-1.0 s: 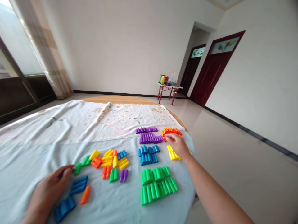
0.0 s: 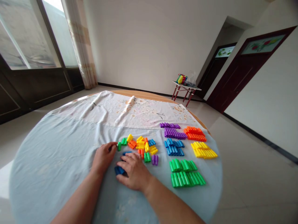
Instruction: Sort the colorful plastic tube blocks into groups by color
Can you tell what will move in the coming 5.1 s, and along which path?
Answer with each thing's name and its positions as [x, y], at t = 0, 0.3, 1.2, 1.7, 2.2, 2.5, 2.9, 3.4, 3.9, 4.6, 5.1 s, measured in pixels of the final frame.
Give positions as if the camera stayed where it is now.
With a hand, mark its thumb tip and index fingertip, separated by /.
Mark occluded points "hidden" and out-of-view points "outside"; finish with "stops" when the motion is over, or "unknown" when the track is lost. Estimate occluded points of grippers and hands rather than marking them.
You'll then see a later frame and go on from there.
blue three-tube block: [120, 170] [130, 164] [139, 152] [180, 138] [178, 141] stops
blue pointed three-tube block: [127, 154] [127, 154] [127, 154] [127, 154] [127, 154] [127, 154] [127, 154] [127, 154] [134, 157] [133, 163] [139, 160]
left hand: [115, 146]/[117, 145] [115, 146]/[117, 144] [114, 138]/[115, 139] [116, 139]/[116, 139] [116, 140]/[117, 140] [117, 139]/[117, 140] [117, 141]/[118, 140] [117, 142]/[118, 140] [117, 142]/[118, 140] [113, 141]/[114, 139] [113, 140]/[114, 139]
right hand: [116, 178]/[116, 165] [130, 170]/[125, 159] [138, 160]/[135, 148] [182, 142]/[177, 133] [180, 144]/[174, 136] [181, 143]/[175, 135] [167, 146]/[162, 142] [143, 159]/[137, 153] [134, 165]/[133, 157] [133, 168]/[131, 160] [138, 165]/[136, 155]

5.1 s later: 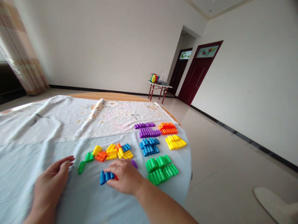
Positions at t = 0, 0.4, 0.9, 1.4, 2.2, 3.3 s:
blue pointed three-tube block: [107, 177] [154, 145] [161, 146] [156, 149] [160, 147] [156, 148]
right hand: [106, 183]/[103, 172] [155, 149]/[151, 141] [165, 149]/[158, 143] [158, 151]/[154, 144] [163, 149]/[156, 143] [162, 146]/[155, 141]

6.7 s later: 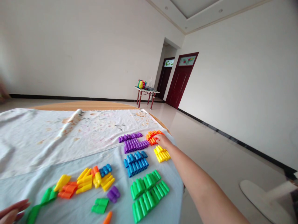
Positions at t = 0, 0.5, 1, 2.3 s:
single orange pointed tube: [108, 218] [108, 218] [108, 218] outside
right hand: [157, 141]/[153, 138] [157, 140]/[153, 139] [103, 207]/[97, 205] outside

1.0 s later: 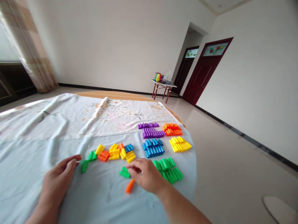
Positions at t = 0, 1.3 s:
single orange pointed tube: [130, 185] [117, 191]
right hand: [130, 171]/[125, 168] [114, 198]/[111, 193]

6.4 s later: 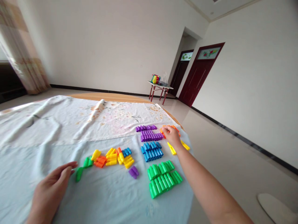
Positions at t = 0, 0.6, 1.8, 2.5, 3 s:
small yellow tube block: [121, 159] [120, 160] [115, 182] [112, 177] [116, 180]
yellow three-tube block: [111, 160] [111, 160] [111, 160] [95, 181] [89, 180]
short orange two-tube block: [119, 151] [119, 151] [112, 172] [104, 175] [102, 172]
left hand: [70, 168]/[74, 167] [66, 170]/[73, 167] [72, 171]/[77, 166] [103, 181]/[107, 169] [102, 178]/[102, 169]
right hand: [163, 129]/[160, 130] [118, 174]/[117, 159] [114, 189]/[111, 179] [115, 182]/[106, 171] [117, 188]/[107, 175]

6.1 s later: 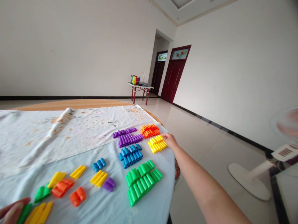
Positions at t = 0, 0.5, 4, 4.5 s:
yellow three-tube block: [99, 179] [99, 179] [159, 146] [161, 146]
right hand: [164, 138]/[161, 137] [152, 138]/[149, 136] [161, 147]/[157, 143] [162, 148]/[158, 145]

